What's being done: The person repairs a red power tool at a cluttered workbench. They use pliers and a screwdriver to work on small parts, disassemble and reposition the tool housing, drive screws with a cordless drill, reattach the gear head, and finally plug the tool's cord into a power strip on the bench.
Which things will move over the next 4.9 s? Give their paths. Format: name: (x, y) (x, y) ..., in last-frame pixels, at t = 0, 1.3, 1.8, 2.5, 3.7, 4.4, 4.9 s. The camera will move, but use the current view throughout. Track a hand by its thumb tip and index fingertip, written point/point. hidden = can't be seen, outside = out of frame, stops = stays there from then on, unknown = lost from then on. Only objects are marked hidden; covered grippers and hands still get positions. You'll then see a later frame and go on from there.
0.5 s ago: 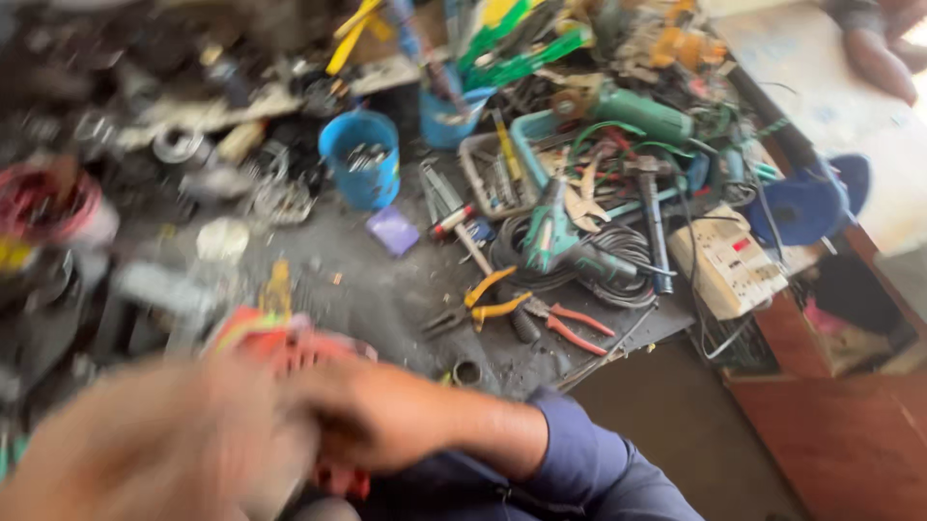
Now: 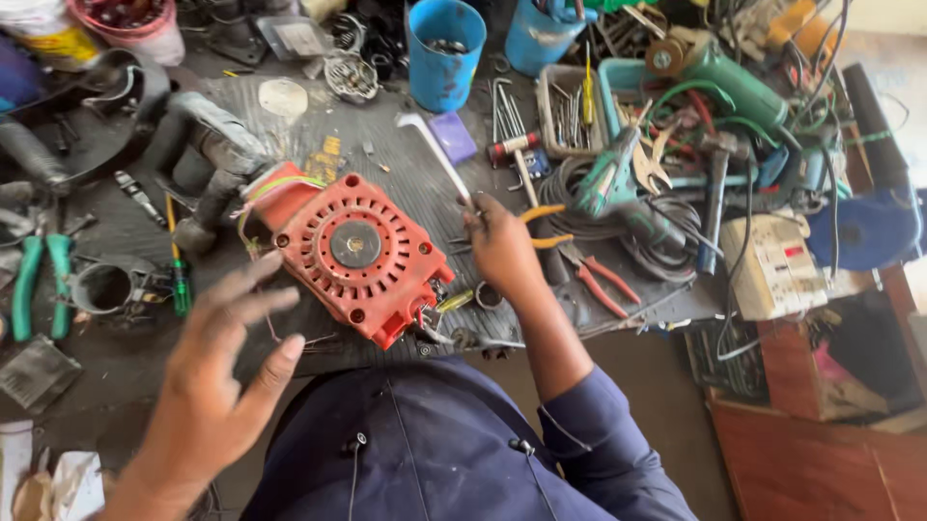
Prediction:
red power tool: (345, 249) (355, 276) (419, 302) stops
L-shaped steel hex key: (439, 153) (451, 218) stops
grey power cord: (623, 321) (623, 321) (656, 310) (667, 300) (679, 303) (682, 300) (656, 300)
left hand: (301, 338)/(290, 289) (368, 333)/(370, 333) (365, 348)/(369, 334) (567, 382)/(573, 374) (753, 362)/(764, 347) (755, 361)/(766, 350) (749, 353)/(753, 330)
right hand: (467, 207)/(465, 183) (695, 247)/(704, 231) (738, 235)/(733, 214) (830, 329)/(824, 327) (782, 359)/(776, 357) (772, 372)/(773, 369) (824, 323)/(826, 324)

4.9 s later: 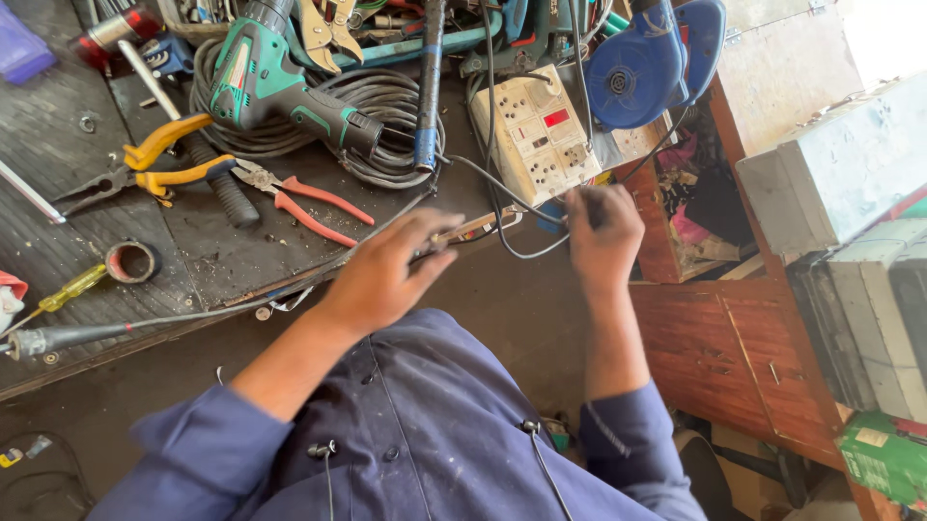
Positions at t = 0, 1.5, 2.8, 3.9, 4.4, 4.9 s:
left hand: (449, 256)/(452, 225) (245, 422)/(253, 405) (240, 435)/(253, 419) (239, 446)/(256, 435) stops
right hand: (571, 192)/(574, 193) (560, 174)/(570, 174) (563, 156)/(574, 150) (544, 175)/(552, 171) (546, 167)/(550, 163) (588, 130)/(584, 137)

